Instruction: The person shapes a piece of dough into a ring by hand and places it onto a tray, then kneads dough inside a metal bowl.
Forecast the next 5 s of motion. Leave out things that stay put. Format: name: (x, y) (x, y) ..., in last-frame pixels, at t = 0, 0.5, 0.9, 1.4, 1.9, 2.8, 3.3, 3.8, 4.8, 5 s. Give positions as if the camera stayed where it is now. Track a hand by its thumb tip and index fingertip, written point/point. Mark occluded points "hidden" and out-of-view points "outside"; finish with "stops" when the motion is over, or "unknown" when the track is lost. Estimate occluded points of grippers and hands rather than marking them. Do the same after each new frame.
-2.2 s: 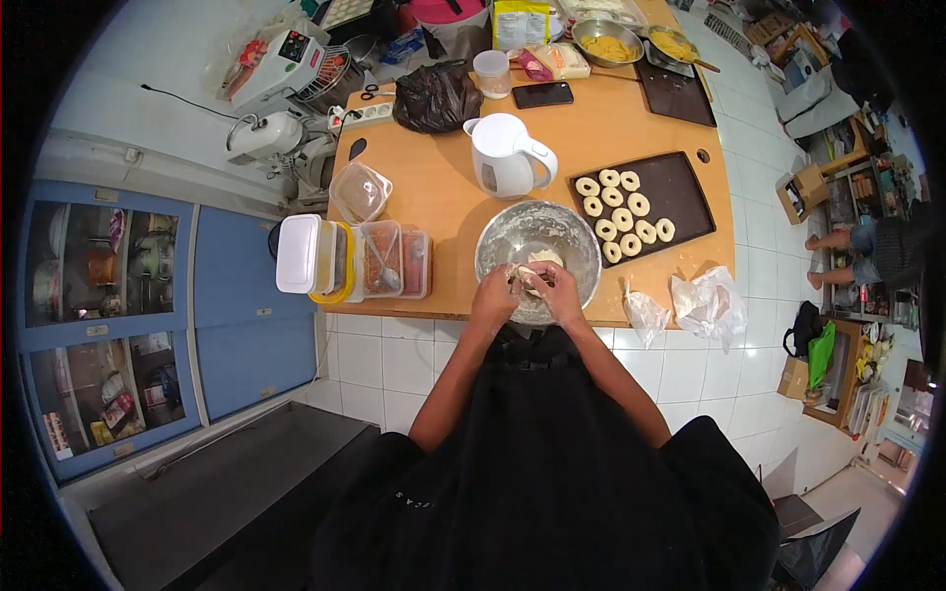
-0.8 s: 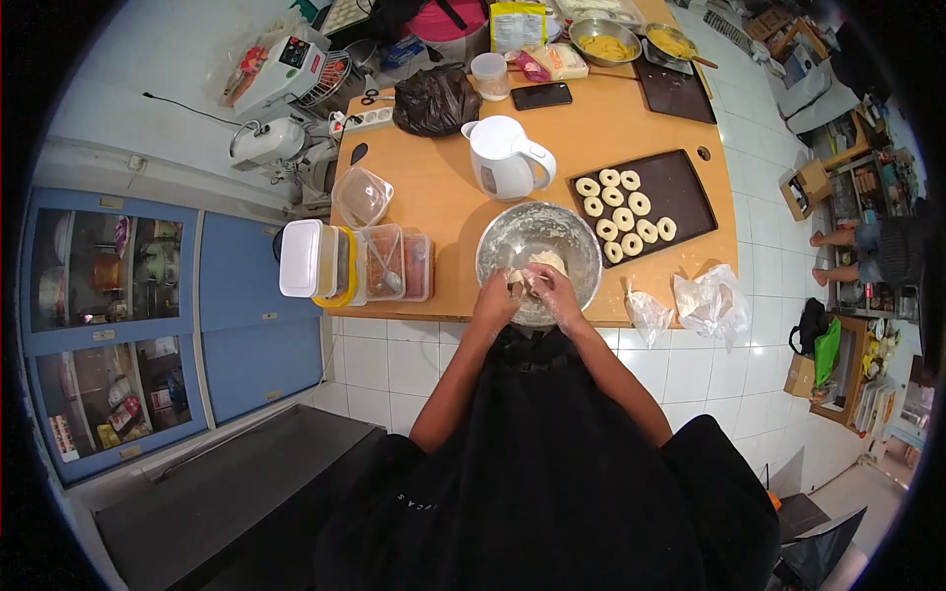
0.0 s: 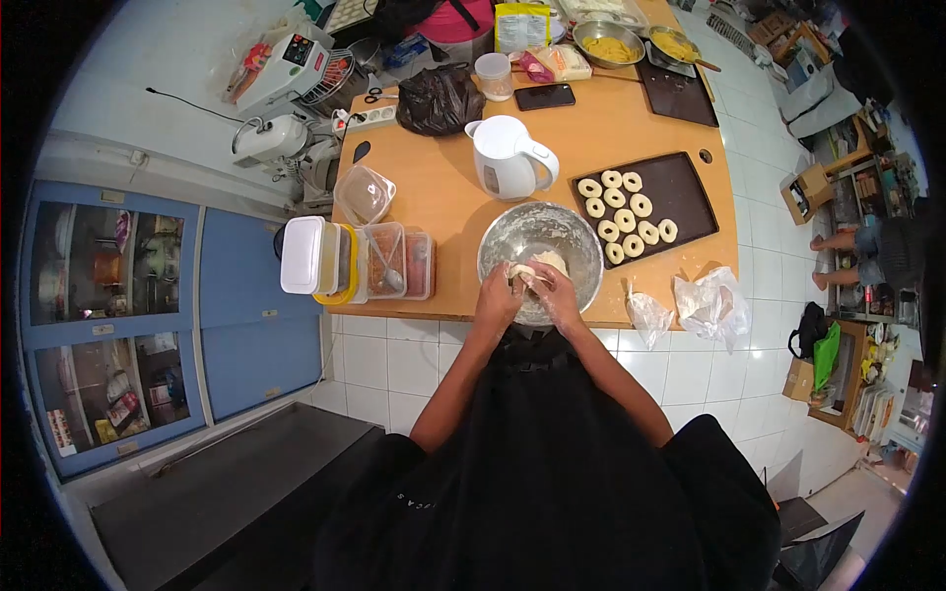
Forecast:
small ring-shaped piece of dough: (520, 273) (522, 278) (520, 281) (521, 277) (523, 277) (520, 280) (528, 277) (529, 279) (541, 277) (601, 254)
left hand: (517, 278)/(511, 266) (521, 282)/(515, 266) (518, 282)/(514, 266) (518, 282)/(518, 266) (519, 280)/(518, 265) (523, 283)/(516, 277) (521, 277)/(523, 276) (525, 278)/(524, 278) (523, 288)/(523, 269) (538, 275)/(536, 264)
right hand: (529, 276)/(527, 265) (531, 278)/(530, 267) (530, 280)/(528, 271) (526, 284)/(526, 271) (528, 286)/(528, 272) (532, 277)/(531, 267) (543, 269)/(533, 270) (537, 278)/(534, 274) (550, 278)/(553, 274) (603, 254)/(607, 250)

